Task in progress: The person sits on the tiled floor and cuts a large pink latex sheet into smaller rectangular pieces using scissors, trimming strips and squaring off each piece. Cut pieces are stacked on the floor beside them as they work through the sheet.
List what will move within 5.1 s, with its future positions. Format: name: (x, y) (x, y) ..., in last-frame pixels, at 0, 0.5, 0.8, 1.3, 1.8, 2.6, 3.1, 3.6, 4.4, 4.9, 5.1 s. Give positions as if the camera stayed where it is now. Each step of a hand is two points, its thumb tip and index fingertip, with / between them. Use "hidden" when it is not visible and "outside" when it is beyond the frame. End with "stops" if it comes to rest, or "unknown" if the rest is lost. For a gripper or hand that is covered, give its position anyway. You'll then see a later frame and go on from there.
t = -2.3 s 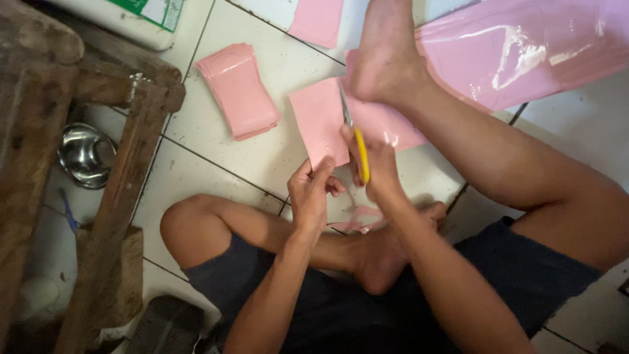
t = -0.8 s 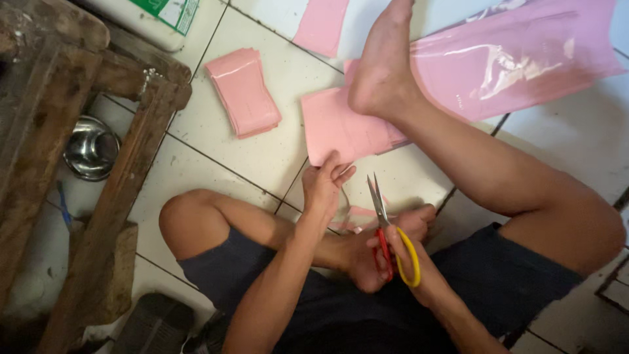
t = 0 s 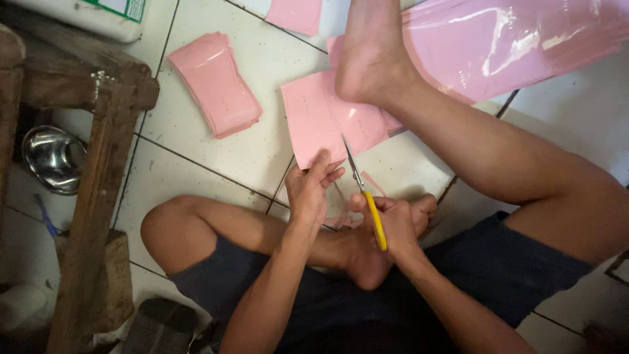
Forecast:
yellow and red scissors: (367, 197) (364, 179) (357, 166) (353, 114) (392, 186) (398, 192) (397, 195) (395, 195) (389, 209) (359, 202) (350, 189)
long pink latex sheet: (336, 118) (333, 117) (334, 116) (439, 58) (439, 58) (439, 58) (439, 58) (470, 49) (362, 111) (346, 111) (343, 111)
pink latex rectangle: hidden hidden hidden (266, 100) (215, 82) hidden hidden hidden hidden hidden hidden
pink latex rectangle: hidden hidden hidden hidden (358, 112) (211, 75) (213, 85) stops
left hand: (324, 153)/(327, 149) (324, 154)/(328, 152) (326, 156)/(329, 156) (284, 143)/(290, 143) (237, 113)/(257, 116) (209, 90)/(212, 88) (317, 122)/(303, 98) (374, 123)/(371, 99) (285, 141)/(292, 132) (307, 150)/(311, 145) (308, 152)/(312, 147)
right hand: (358, 198)/(357, 211) (354, 181)/(355, 194) (347, 165)/(351, 187) (339, 116)/(338, 139) (381, 187)/(375, 197) (388, 199)/(386, 203) (385, 199)/(383, 201) (383, 201)/(382, 199) (379, 216)/(377, 223) (355, 201)/(346, 216) (341, 191)/(336, 202)

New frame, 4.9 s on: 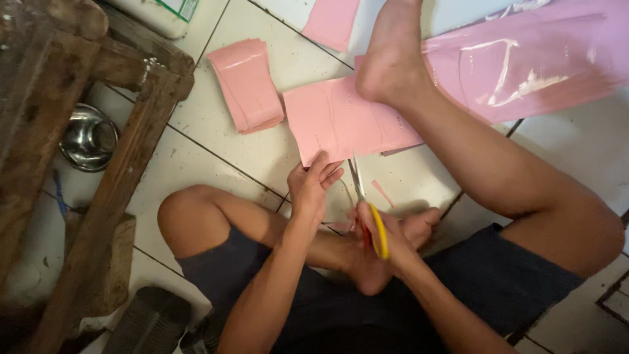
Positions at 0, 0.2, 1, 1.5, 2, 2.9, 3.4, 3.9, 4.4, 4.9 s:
yellow and red scissors: (367, 208) (358, 196) (354, 191) (347, 163) (364, 154) (376, 199) (378, 195) (376, 189) (377, 191) (401, 234)
long pink latex sheet: (366, 120) (364, 120) (363, 120) (364, 122) (386, 119) (386, 119) (386, 119) (386, 119) (386, 119) (372, 116)
narrow-waisted pink latex piece: (332, 20) (332, 20) (332, 20) (332, 20) (332, 20) (332, 20) outside (230, 73) (245, 81) (248, 84)
pink latex rectangle: hidden hidden hidden hidden (242, 69) (331, 18) (336, 4) (242, 77) (251, 84) hidden
left hand: (323, 155)/(326, 151) (323, 156)/(326, 153) (324, 157)/(328, 159) (324, 155)/(329, 159) (264, 117)/(262, 107) (325, 23)/(335, 34) (329, 18)/(332, 26) (247, 105)/(248, 101) (256, 108)/(260, 108) (321, 145)/(329, 144)
right hand: (363, 206)/(352, 221) (351, 196)/(343, 207) (345, 190)/(344, 207) (337, 158)/(338, 186) (356, 152)/(347, 170) (367, 205)/(366, 207) (368, 200)/(367, 205) (366, 194)/(367, 202) (367, 194)/(368, 202) (396, 238)/(385, 251)

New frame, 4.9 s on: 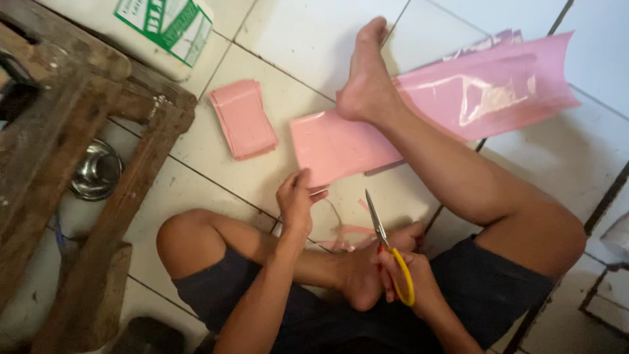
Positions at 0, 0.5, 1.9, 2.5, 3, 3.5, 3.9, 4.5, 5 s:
yellow and red scissors: (388, 251) (369, 226) (348, 137) (384, 218) (382, 251) (359, 217) (359, 218) (350, 186) (349, 168)
long pink latex sheet: (354, 143) (349, 146) (332, 128) (332, 128) (342, 146) (342, 144) (342, 146) (344, 144) (354, 145)
pink latex rectangle: hidden hidden (283, 135) (243, 120) stops
left hand: (310, 171)/(318, 170) (326, 180)/(329, 178) (296, 171)/(302, 172) (297, 157)/(308, 164) (326, 174)/(331, 174) stops
right hand: (384, 254)/(374, 268) (366, 222)/(354, 238) (342, 140)/(339, 159) (377, 219)/(369, 230) (388, 247)/(370, 266) (351, 215)/(347, 233) (350, 215)/(351, 235) (342, 182)/(340, 207) (340, 161)/(342, 190)

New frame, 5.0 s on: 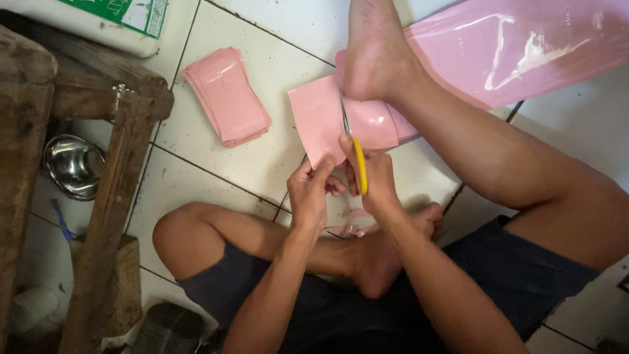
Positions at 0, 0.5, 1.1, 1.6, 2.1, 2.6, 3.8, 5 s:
yellow and red scissors: (354, 146) (366, 154) (395, 192) (410, 198) (409, 189) (405, 189) (400, 191) (385, 229)
long pink latex sheet: (359, 118) (458, 59) (458, 59) (458, 59) (458, 59) (458, 59) (487, 52) (363, 117)
pink latex rectangle: hidden (241, 80) (223, 94) (223, 94) hidden hidden hidden hidden
pink latex rectangle: hidden (370, 116) (370, 116) (306, 105) (222, 94) (223, 94) (218, 97) (218, 97)
left hand: (329, 159)/(334, 157) (253, 134)/(254, 123) (278, 129)/(292, 132) (288, 116)/(291, 114) (214, 104)/(217, 101) (215, 103)/(209, 100) (377, 135)/(366, 105) (325, 157)/(330, 154)
right hand: (343, 138)/(348, 171) (358, 155)/(352, 173) (382, 195)/(379, 199) (398, 205)/(397, 205) (399, 194)/(392, 201) (396, 193)/(390, 199) (387, 199)/(384, 205) (392, 221)/(366, 242)

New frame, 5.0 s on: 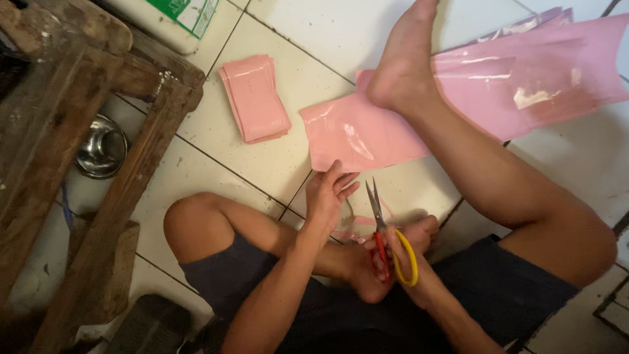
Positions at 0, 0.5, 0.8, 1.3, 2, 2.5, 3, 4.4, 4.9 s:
yellow and red scissors: (385, 236) (371, 209) (373, 209) (369, 190) (386, 134) (397, 234) (384, 267) (384, 259) (387, 266)
long pink latex sheet: (378, 130) (373, 132) (374, 135) (376, 132) (390, 135) stops
pink latex rectangle: hidden hidden hidden hidden (337, 176) (297, 176) (289, 184) (304, 195) (324, 210)
left hand: (336, 165)/(339, 164) (336, 171)/(338, 169) (334, 171)/(336, 169) (336, 173)/(338, 171) (328, 211)/(332, 214) (305, 201)/(299, 178) (306, 222)/(304, 200) (319, 228)/(322, 216) (334, 242)/(336, 226)
right hand: (393, 229)/(366, 248) (363, 210)/(358, 224) (364, 212)/(362, 226) (359, 191)/(367, 211) (368, 139)/(365, 152) (382, 246)/(377, 246) (371, 284)/(361, 249) (372, 272)/(370, 253) (376, 273)/(376, 273)

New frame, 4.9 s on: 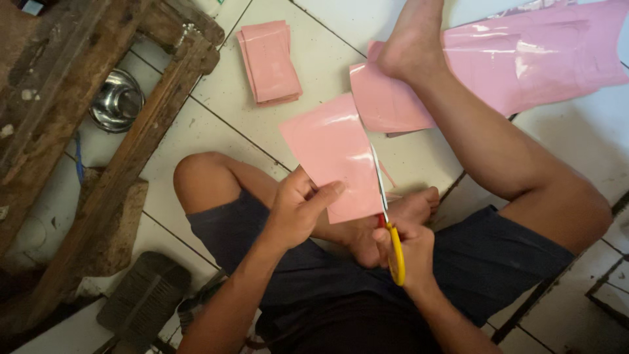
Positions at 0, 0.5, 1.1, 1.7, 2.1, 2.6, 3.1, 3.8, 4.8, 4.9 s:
yellow and red scissors: (388, 224) (424, 209) (393, 183) (391, 191) (395, 224) (373, 185) (369, 179) (362, 134) (402, 173) (401, 183)
long pink latex sheet: (397, 104) (397, 104) (397, 104) (397, 104) (397, 104) (379, 102) (381, 105) (379, 105) (396, 102) (396, 102)
pink latex rectangle: (332, 157) (352, 230) (276, 65) (270, 62) (270, 62) (270, 62) (270, 62) (270, 62) hidden hidden
pink latex rectangle: hidden hidden hidden hidden hidden hidden hidden (334, 104) (269, 63) (269, 63)
left hand: (340, 188)/(342, 175) (333, 229)/(341, 214) (262, 84)/(263, 79) (353, 103)/(346, 104) (334, 136)/(342, 140) (341, 145)/(345, 143) (340, 145)/(345, 146) (341, 142)/(347, 142) (298, 102)/(305, 110) (344, 120)/(350, 128)
right hand: (377, 228)/(376, 233) (388, 222)/(391, 216) (372, 190)/(373, 187) (374, 192)/(374, 190) (394, 229)/(382, 242) (370, 184)/(356, 195) (362, 179)/(363, 198) (356, 131)/(352, 154) (393, 176)/(385, 185) (393, 186)/(386, 195)

